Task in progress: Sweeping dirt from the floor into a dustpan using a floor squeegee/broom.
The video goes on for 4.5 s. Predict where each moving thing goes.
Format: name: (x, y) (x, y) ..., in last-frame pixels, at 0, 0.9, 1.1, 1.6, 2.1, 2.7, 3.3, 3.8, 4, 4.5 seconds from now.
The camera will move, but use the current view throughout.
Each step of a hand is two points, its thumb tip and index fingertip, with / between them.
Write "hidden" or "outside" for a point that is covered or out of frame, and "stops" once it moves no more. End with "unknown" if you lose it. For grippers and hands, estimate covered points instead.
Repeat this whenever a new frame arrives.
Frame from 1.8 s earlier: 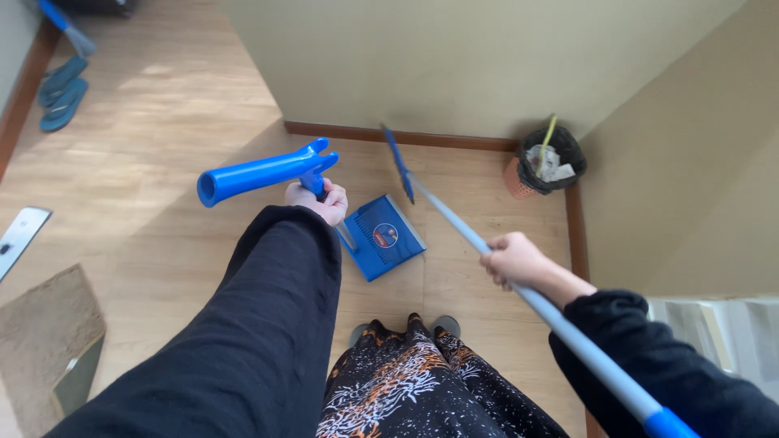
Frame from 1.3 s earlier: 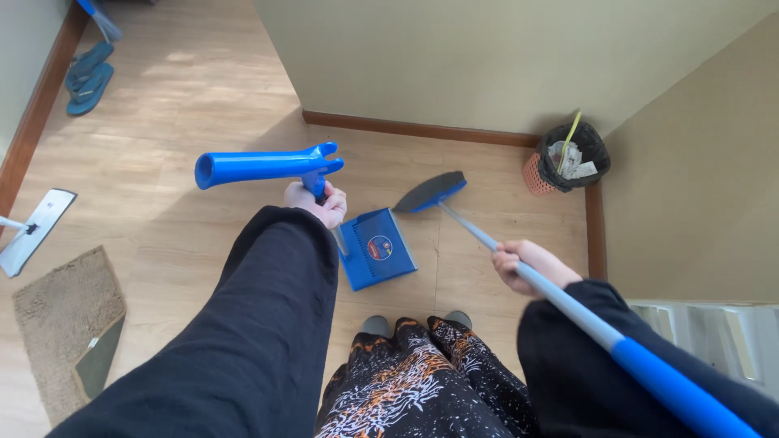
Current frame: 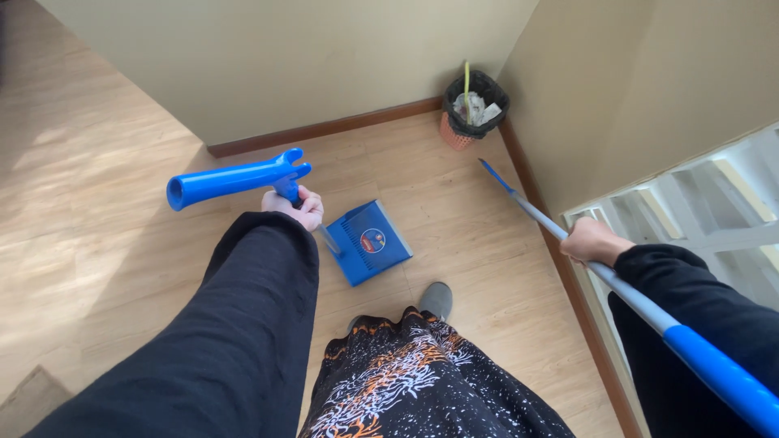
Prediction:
blue long-handled dustpan: (365, 243) (354, 245) (359, 245) (383, 203) (437, 116) (472, 78) (487, 83) (496, 57) (494, 61) (524, 39)
blue and grey broom: (555, 230) (443, 288) (476, 284) (548, 256) (554, 216) (573, 185) (585, 208) (583, 220) (583, 224) (579, 230)
left hand: (291, 190)/(293, 188) (296, 173)/(307, 175) (308, 161)/(317, 169) (342, 139)/(338, 149) (349, 98)/(338, 101) (404, 119)/(391, 119) (430, 162)/(423, 166) (442, 190)/(435, 179) (440, 196)/(434, 181) (441, 201)/(441, 176)
right hand: (566, 247)/(572, 255) (452, 308)/(452, 307) (468, 309)/(485, 310) (547, 276)/(554, 285) (555, 228)/(549, 234) (568, 204)/(563, 211) (584, 228)/(576, 234) (579, 240)/(573, 247) (581, 241)/(576, 250) (574, 249)/(573, 256)

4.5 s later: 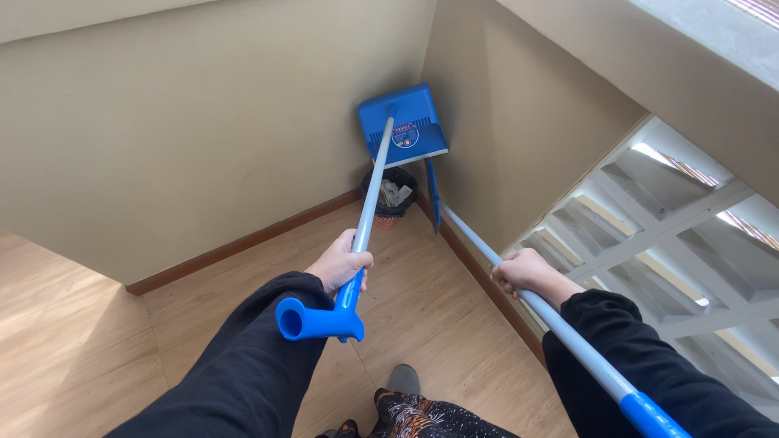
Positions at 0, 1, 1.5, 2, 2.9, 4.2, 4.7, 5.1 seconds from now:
blue long-handled dustpan: (402, 127) (403, 132) (396, 138) (372, 156) (319, 224) (312, 245) (304, 254) (291, 245)
blue and grey broom: (494, 258) (495, 258) (496, 266) (486, 284) (430, 278) (436, 182) (425, 192) (412, 201)
left hand: (372, 261)/(370, 240) (373, 251)/(371, 233) (365, 252)/(362, 239) (347, 262)/(342, 254) (320, 253)/(320, 259) (296, 146)/(293, 156) (301, 153)/(293, 159) (292, 137)/(285, 143)
right hand: (495, 275)/(497, 281) (499, 277)/(501, 282) (500, 283)/(503, 289) (489, 297)/(493, 302) (412, 281)/(414, 281) (415, 197)/(416, 195) (404, 211)/(407, 205) (389, 215)/(393, 208)

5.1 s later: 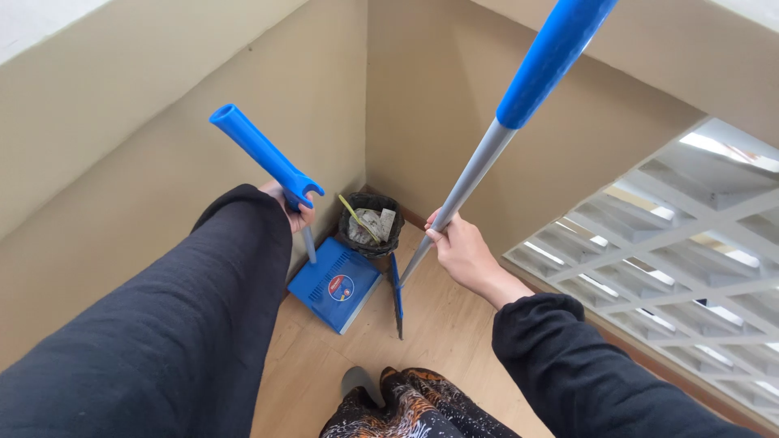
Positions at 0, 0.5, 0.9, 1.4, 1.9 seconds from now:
blue long-handled dustpan: (335, 283) (339, 275) (338, 273) (343, 279) (350, 298)
blue and grey broom: (448, 211) (465, 216) (462, 220) (458, 220) (429, 185)
left hand: (305, 181)/(301, 189) (314, 172)/(303, 184) (310, 156)/(311, 173) (293, 149)/(296, 161) (312, 190)/(294, 162)
right hand: (431, 230)/(432, 223) (450, 231)/(449, 225) (447, 235)/(446, 230) (442, 236)/(447, 229) (416, 201)/(424, 195)

